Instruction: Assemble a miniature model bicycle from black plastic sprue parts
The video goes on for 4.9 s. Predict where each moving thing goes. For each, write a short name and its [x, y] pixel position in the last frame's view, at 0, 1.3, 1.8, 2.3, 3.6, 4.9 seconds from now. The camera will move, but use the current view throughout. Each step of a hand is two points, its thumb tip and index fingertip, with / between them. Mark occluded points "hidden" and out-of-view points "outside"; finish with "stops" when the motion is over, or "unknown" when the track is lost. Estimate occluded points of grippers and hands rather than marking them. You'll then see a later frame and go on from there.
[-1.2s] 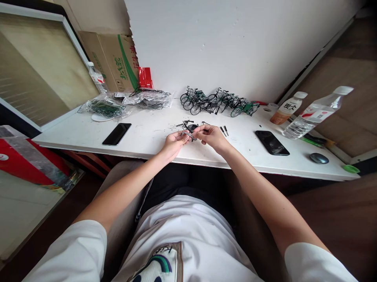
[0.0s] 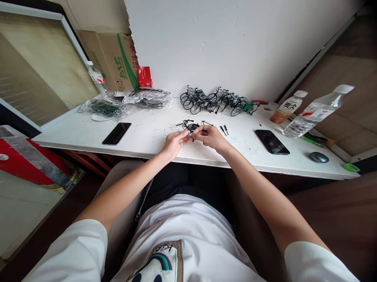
left hand: [189, 131]/[189, 132] [185, 132]/[186, 132] [186, 133]/[186, 134] [187, 133]/[187, 134] [187, 134]/[187, 134] [181, 129]/[186, 131]
right hand: [191, 135]/[194, 134] [190, 135]/[193, 136] [191, 134]/[194, 137] [190, 133]/[194, 136] [195, 125]/[194, 137] [191, 138]/[191, 138]

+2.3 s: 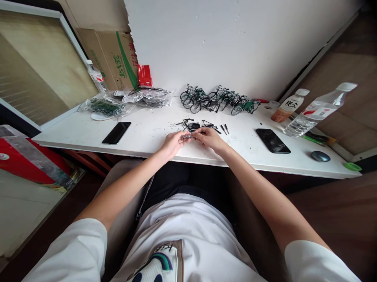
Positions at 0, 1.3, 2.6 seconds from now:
right hand: [190, 132]/[194, 135] [195, 124]/[194, 136] [191, 137]/[191, 137]

